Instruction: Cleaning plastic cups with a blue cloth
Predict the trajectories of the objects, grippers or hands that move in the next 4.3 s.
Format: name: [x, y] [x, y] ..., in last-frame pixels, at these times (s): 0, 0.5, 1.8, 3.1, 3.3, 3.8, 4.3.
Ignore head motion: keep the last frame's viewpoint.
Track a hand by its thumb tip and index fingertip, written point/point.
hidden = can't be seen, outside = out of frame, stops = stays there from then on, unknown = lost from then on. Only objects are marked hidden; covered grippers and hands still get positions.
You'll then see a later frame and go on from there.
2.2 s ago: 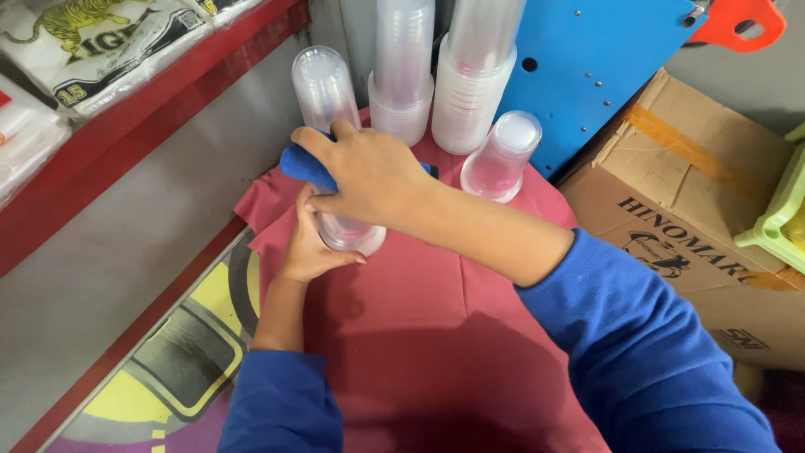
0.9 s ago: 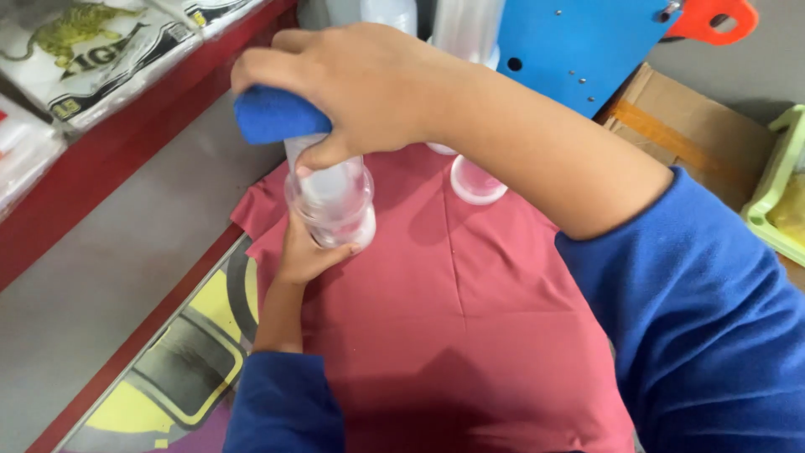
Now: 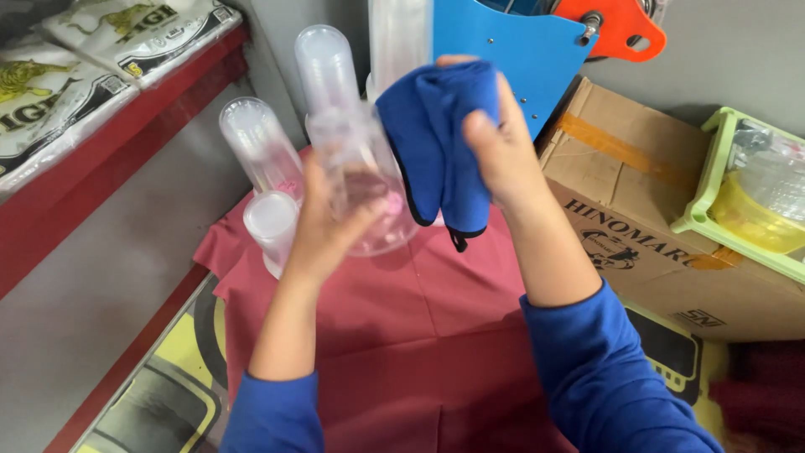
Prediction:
blue cloth with black trim: [440, 141] [408, 146] [429, 157] [382, 187] [388, 188] [373, 215] [393, 205]
clear plastic cup: [362, 182] [356, 161] [381, 181] [354, 222] [363, 227] [353, 235] [366, 238]
left hand: [387, 205]/[345, 146] [371, 175]/[336, 124] [392, 189]/[359, 148] [357, 219]/[318, 180] [370, 233]/[329, 190] [367, 244]/[322, 203] [381, 248]/[339, 201]
right hand: [470, 125]/[441, 67] [421, 115]/[386, 77] [421, 166]/[423, 119] [367, 229]/[373, 149] [383, 211]/[383, 156] [376, 242]/[374, 188] [390, 212]/[387, 170]

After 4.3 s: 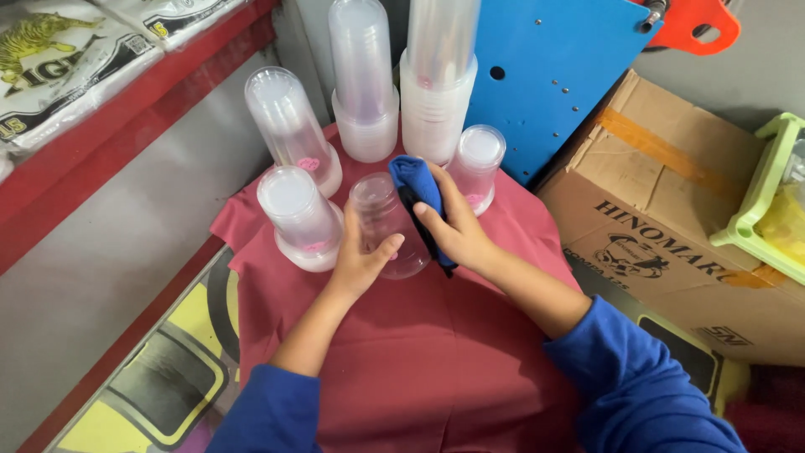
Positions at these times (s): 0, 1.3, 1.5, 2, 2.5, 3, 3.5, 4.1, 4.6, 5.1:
blue cloth with black trim: [420, 195] [391, 224] [391, 219] [412, 198] [419, 203] [393, 227] [410, 200] [429, 200] [419, 205] [428, 202]
clear plastic cup: [387, 226] [388, 253] [386, 250] [393, 234] [395, 230] [390, 254] [396, 234] [402, 252] [392, 245] [391, 238]
left hand: [403, 239]/[362, 186] [420, 259]/[385, 195] [418, 259]/[383, 202] [411, 256]/[376, 199] [414, 258]/[380, 198] [406, 260]/[384, 211] [420, 256]/[376, 196] [398, 255]/[392, 201] [397, 247]/[373, 207] [399, 245]/[368, 197]
right hand: [416, 203]/[416, 158] [390, 250]/[377, 216] [388, 245]/[378, 208] [411, 210]/[406, 174] [417, 194]/[406, 169] [384, 254]/[374, 220] [408, 208]/[403, 172] [424, 195]/[415, 162] [409, 234]/[424, 175] [419, 219]/[434, 174]

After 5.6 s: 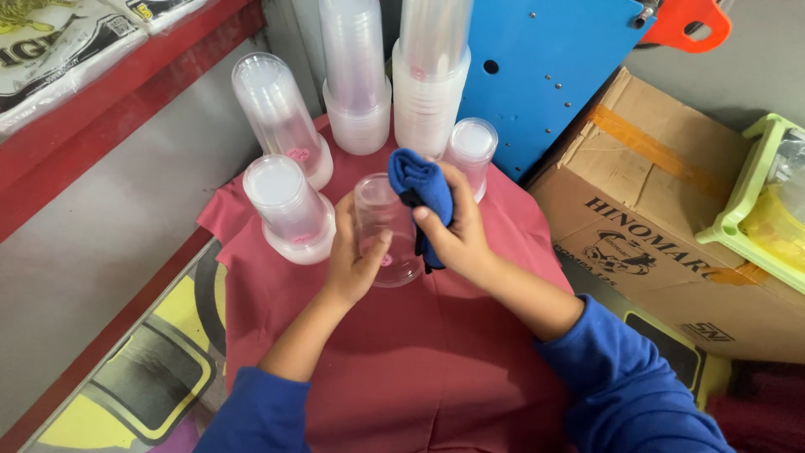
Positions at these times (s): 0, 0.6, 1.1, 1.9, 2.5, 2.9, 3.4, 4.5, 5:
blue cloth with black trim: [423, 193] [421, 194] [420, 195] [418, 193] [423, 194] [395, 212] [414, 193] [401, 189] [411, 186]
clear plastic cup: [386, 230] [393, 235] [390, 235] [385, 241] [392, 240] [379, 245] [393, 242] [373, 234] [383, 235]
left hand: [389, 235]/[363, 192] [400, 240]/[371, 194] [392, 250]/[375, 204] [382, 236]/[380, 207] [389, 237]/[380, 197] [361, 226]/[349, 199] [383, 235]/[372, 202] [391, 239]/[351, 196] [401, 247]/[359, 196]
right hand: [418, 209]/[429, 164] [432, 188]/[414, 158] [432, 188]/[412, 160] [427, 194]/[418, 158] [432, 199]/[419, 163] [406, 237]/[405, 184] [420, 188]/[403, 159] [410, 215]/[411, 165] [417, 204]/[420, 159]

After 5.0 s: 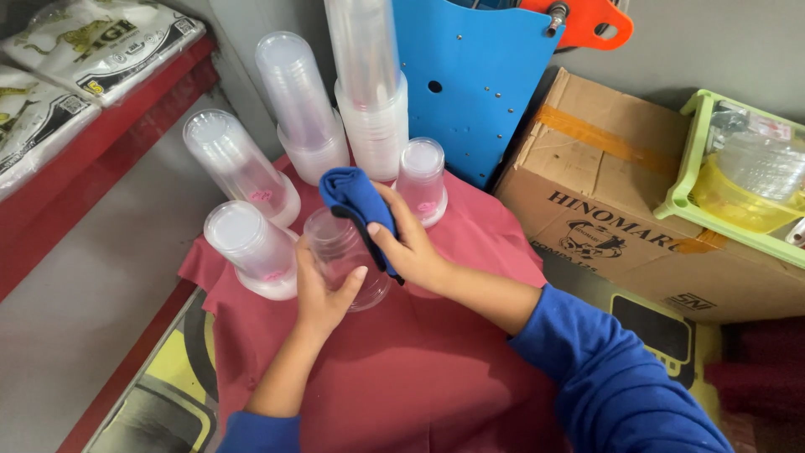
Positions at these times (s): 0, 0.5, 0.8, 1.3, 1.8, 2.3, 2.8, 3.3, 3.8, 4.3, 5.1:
blue cloth with black trim: [362, 208] [352, 219] [363, 201] [352, 211] [358, 205] [366, 211] [359, 217] [359, 215] [357, 216] [339, 239] [340, 237]
left hand: [366, 266]/[319, 225] [360, 262]/[303, 224] [372, 272]/[318, 227] [359, 259]/[313, 212] [366, 268]/[316, 226] [354, 258]/[323, 218] [337, 254]/[311, 220] [355, 255]/[324, 216] [372, 265]/[327, 219] [370, 267]/[343, 236] [370, 269]/[348, 233]
right hand: [371, 224]/[366, 182] [362, 240]/[362, 192] [375, 215]/[371, 177] [364, 231]/[366, 184] [369, 221]/[363, 183] [380, 229]/[368, 182] [356, 244]/[365, 184] [362, 230]/[358, 185] [362, 239]/[361, 191] [347, 258]/[327, 229] [337, 264]/[328, 229]

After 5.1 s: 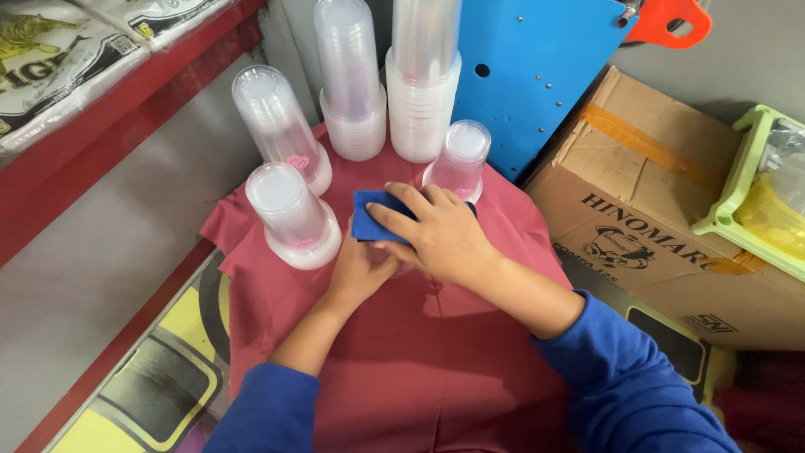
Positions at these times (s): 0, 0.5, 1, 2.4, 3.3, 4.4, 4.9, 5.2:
blue cloth with black trim: [381, 215] [374, 229] [385, 199] [383, 203] [379, 233] [388, 206] [389, 213] [381, 222]
left hand: [399, 252]/[382, 213] [404, 253]/[397, 233] [410, 258]/[373, 207] [406, 257]/[370, 213] [410, 250]/[394, 216] [392, 249]/[378, 207] stops
right hand: [375, 242]/[370, 205] [383, 247]/[364, 226] [376, 213]/[367, 176] [379, 232]/[366, 181] [369, 265]/[366, 228] [380, 229]/[372, 187] [386, 234]/[373, 195] [381, 241]/[365, 204]

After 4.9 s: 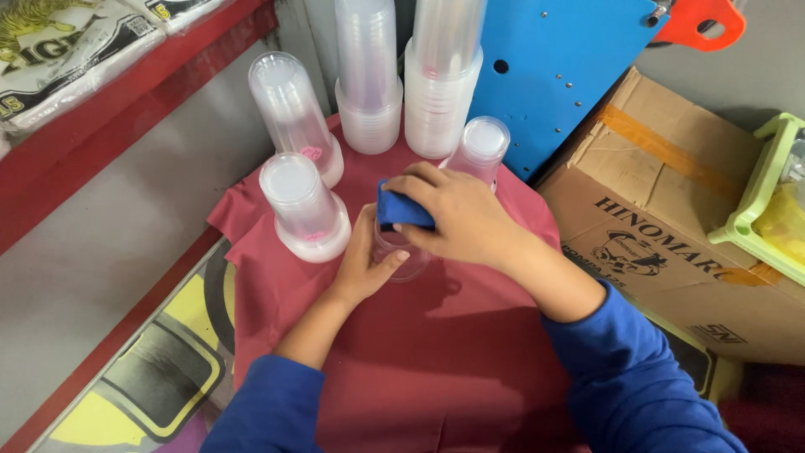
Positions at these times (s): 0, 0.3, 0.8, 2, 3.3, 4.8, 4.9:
blue cloth with black trim: [404, 209] [395, 218] [411, 195] [402, 196] [402, 195] [416, 193] [422, 198]
right hand: [400, 231]/[388, 190] [394, 237]/[380, 199] [406, 217]/[398, 174] [396, 222]/[389, 172] [395, 223]/[388, 173] [405, 217]/[403, 169] [411, 223]/[406, 174]

